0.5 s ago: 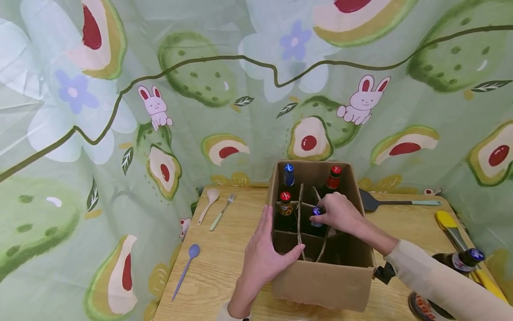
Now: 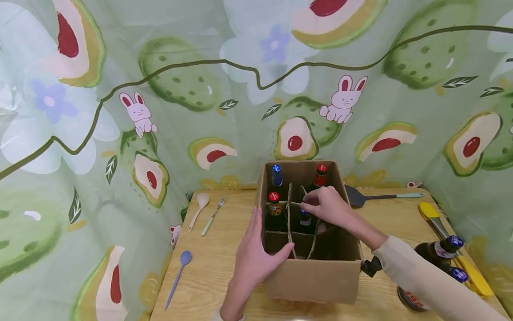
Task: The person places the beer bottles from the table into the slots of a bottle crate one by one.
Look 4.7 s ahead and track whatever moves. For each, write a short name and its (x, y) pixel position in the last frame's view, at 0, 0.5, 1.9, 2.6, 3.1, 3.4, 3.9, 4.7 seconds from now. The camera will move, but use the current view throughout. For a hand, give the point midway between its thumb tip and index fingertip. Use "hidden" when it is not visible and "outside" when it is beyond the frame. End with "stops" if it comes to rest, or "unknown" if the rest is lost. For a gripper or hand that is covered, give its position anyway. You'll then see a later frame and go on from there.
dark beer bottle with blue cap: (425, 292) (425, 292) (425, 286) (427, 285) (436, 251) (408, 226) (314, 209) (276, 238)
right hand: (302, 206) (361, 197) (438, 260) (445, 258) (450, 206) (417, 180) (314, 180) (272, 227)

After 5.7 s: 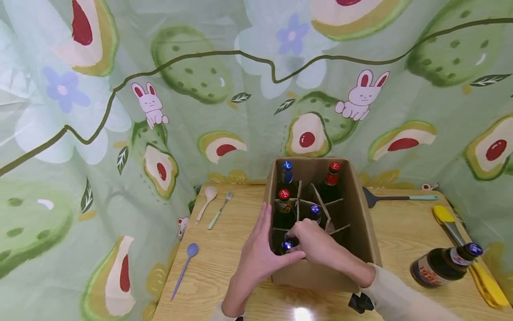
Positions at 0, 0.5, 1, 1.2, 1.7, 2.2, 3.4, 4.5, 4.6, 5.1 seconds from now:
dark beer bottle with blue cap: (442, 265) (442, 265) (442, 265) (442, 265) (442, 265) (447, 267) (445, 273) (458, 237) (456, 234) (381, 223)
right hand: (286, 243) (303, 233) (344, 238) (369, 241) (459, 237) (461, 239) (461, 243) (471, 189) (463, 183) (377, 179)

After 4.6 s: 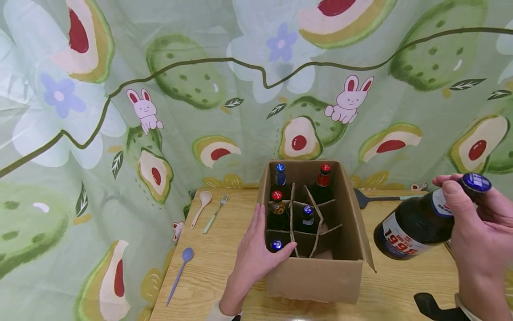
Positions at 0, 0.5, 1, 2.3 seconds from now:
dark beer bottle with blue cap: (423, 221) (357, 213) (341, 238) hidden
right hand: (440, 179) (362, 177) (338, 215) unknown

